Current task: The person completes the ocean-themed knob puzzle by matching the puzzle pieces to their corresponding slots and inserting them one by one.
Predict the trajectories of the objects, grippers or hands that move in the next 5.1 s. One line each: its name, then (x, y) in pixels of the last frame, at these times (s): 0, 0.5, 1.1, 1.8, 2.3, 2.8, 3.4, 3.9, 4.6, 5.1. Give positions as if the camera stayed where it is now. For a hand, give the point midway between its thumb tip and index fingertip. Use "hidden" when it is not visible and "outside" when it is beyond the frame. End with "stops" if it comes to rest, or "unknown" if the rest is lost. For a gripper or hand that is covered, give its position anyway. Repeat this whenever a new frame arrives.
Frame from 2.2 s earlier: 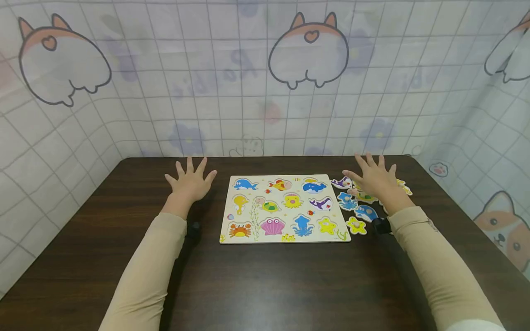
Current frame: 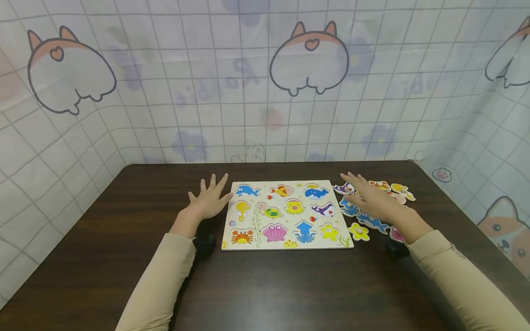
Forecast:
blue squid puzzle piece: (349, 208) (349, 208) (349, 208) (349, 206) (350, 202) (337, 207) (324, 216) (318, 223) (308, 229) (306, 231)
right hand: (339, 186) (341, 192) (344, 201) (344, 204) (344, 201) (333, 204) (321, 213) (314, 218) (307, 224) (304, 226)

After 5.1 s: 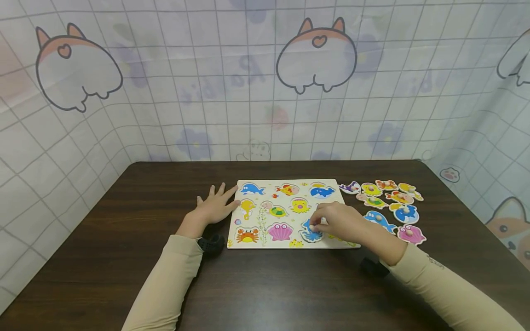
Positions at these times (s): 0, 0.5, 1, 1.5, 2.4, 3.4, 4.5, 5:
yellow starfish puzzle piece: (366, 233) (366, 233) (366, 233) (366, 233) (366, 233) (366, 233) (365, 230) (355, 228)
right hand: (309, 226) (308, 226) (308, 227) (308, 228) (331, 217) (360, 228) (359, 228) (351, 226)

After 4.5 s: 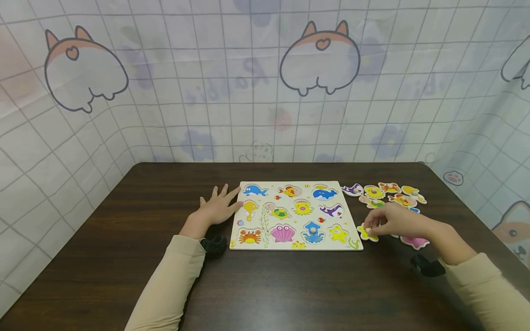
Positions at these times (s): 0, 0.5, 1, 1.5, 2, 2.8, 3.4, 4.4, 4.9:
yellow starfish puzzle piece: (368, 233) (358, 230) (346, 233) (339, 235) stops
right hand: (361, 230) (353, 228) (342, 229) (335, 231) (333, 231) (332, 231) (333, 230) (348, 194) (348, 186)

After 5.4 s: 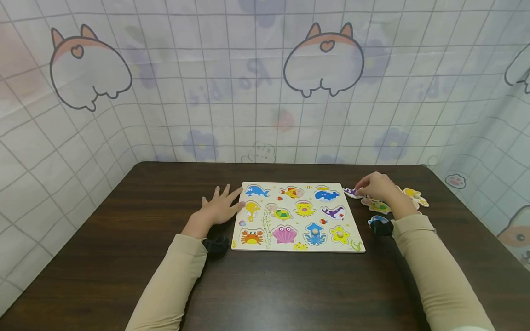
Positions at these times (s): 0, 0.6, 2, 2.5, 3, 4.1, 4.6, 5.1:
purple whale puzzle piece: (354, 192) (353, 191) (347, 193) (340, 199) (336, 206) (333, 212) stops
right hand: (352, 191) (352, 192) (344, 193) (339, 200) (336, 206) (332, 212) stops

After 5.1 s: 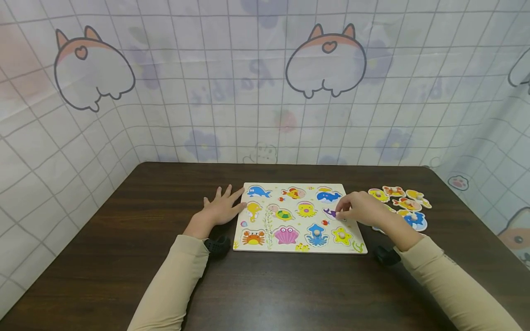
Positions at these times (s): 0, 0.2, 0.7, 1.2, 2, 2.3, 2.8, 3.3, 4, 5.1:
green and yellow turtle puzzle piece: (379, 207) (379, 207) (379, 207) (379, 207) (379, 207) (379, 207) (379, 207) (379, 207) (376, 202) (343, 201)
right hand: (332, 214) (333, 214) (335, 211) (340, 201) (367, 195) (373, 200) (374, 204) (374, 205) (371, 200) (337, 200)

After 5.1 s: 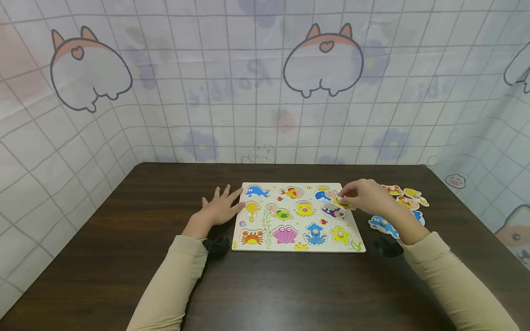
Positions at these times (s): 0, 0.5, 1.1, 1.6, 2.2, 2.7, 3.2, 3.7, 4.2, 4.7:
green and yellow turtle puzzle piece: (341, 200) (326, 202) (308, 205) (294, 207) (285, 210) (282, 211) stops
right hand: (335, 200) (322, 203) (304, 204) (292, 207) (282, 209) (280, 210) (277, 211) (276, 211) (277, 211) (283, 201)

